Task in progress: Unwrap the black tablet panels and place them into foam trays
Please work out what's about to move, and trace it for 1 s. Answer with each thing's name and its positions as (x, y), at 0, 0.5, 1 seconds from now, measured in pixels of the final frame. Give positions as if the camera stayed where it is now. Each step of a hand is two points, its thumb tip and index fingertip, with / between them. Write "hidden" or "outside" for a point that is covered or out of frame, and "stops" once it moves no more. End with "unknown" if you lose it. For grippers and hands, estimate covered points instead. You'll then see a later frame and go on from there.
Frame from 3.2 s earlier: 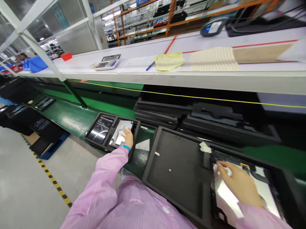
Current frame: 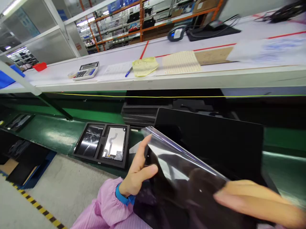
black tablet panel with silver back: (184, 191) (195, 187) (203, 198)
left hand: (159, 165)/(152, 134) (152, 158)/(152, 138) (154, 148)/(151, 129)

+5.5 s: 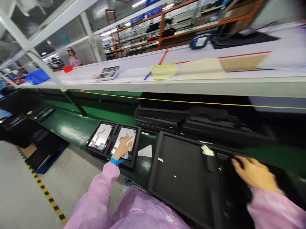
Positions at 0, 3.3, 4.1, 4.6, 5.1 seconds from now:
black tablet panel with silver back: (251, 194) (222, 200) (215, 186) (213, 180) hidden
clear protective film: hidden (243, 178) (216, 133) (209, 127) (209, 127)
left hand: (132, 142)/(132, 137) (193, 158)/(186, 134) (175, 139)/(178, 128) (177, 139)/(179, 129) unknown
right hand: (230, 157)/(233, 159) (298, 199)/(250, 193) (257, 144)/(262, 158) (244, 138)/(244, 145) (248, 135)/(241, 145)

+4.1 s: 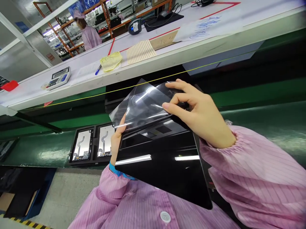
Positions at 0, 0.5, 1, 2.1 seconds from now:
black tablet panel with silver back: (160, 146) (160, 142) hidden (162, 140)
clear protective film: (143, 107) (142, 104) (140, 104) (162, 137)
right hand: (163, 105)/(171, 113) (159, 103)/(165, 108) (156, 101)/(163, 109) (174, 110)/(181, 102)

